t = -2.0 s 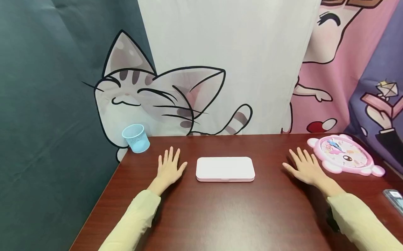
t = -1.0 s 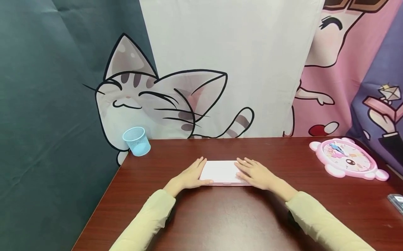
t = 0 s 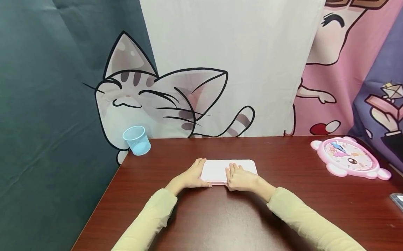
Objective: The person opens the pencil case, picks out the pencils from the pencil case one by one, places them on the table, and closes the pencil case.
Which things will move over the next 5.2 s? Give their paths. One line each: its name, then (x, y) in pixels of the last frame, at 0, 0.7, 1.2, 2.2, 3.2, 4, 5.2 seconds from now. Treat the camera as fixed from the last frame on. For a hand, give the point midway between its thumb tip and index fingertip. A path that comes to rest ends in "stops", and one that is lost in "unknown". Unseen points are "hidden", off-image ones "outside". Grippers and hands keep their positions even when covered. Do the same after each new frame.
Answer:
left hand: (209, 172) (206, 167) (205, 160) (206, 164) stops
right hand: (227, 176) (249, 172) (254, 148) (246, 166) (296, 161) (286, 157) (248, 164)

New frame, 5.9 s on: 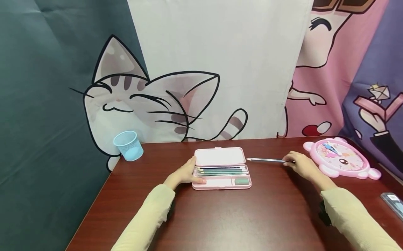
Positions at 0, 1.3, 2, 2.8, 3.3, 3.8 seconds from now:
dark blue pencil: hidden hidden (218, 168) (238, 164) (269, 161) (271, 162)
right hand: (284, 164) (247, 166) (231, 172) (246, 164) (279, 164) (281, 165)

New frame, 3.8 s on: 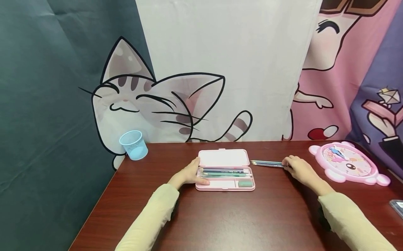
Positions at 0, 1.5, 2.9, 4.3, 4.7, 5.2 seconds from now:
teal pencil: hidden (221, 174) (277, 168) stops
blue patterned pencil: hidden hidden hidden (225, 169) (245, 167) (274, 167)
right hand: (286, 167) (234, 178) (286, 170) (234, 171) (254, 168) (281, 170)

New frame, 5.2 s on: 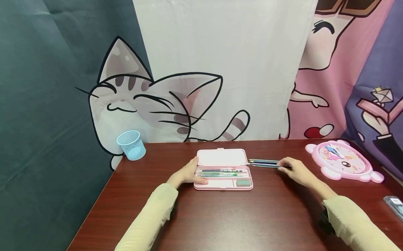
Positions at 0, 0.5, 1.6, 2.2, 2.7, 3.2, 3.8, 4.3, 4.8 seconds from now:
dark green pencil: hidden (221, 170) (221, 170) (260, 162) (275, 170) (273, 168) (278, 170) stops
light teal pencil: hidden (221, 175) (221, 175) (221, 175) (221, 175) (221, 175) (221, 174) (236, 169) (270, 165)
right hand: (279, 169) (284, 171) (236, 172) (272, 165) (291, 173) (278, 169) (238, 176) (254, 169) (290, 169)

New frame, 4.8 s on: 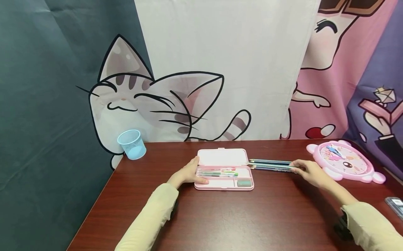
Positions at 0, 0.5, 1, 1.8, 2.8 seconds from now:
light teal pencil: (271, 165) (276, 172) (282, 174) stops
left hand: (202, 169) (202, 169) (201, 164) (192, 147) (201, 173)
right hand: (291, 170) (296, 175) (269, 165) (249, 144) (244, 175)

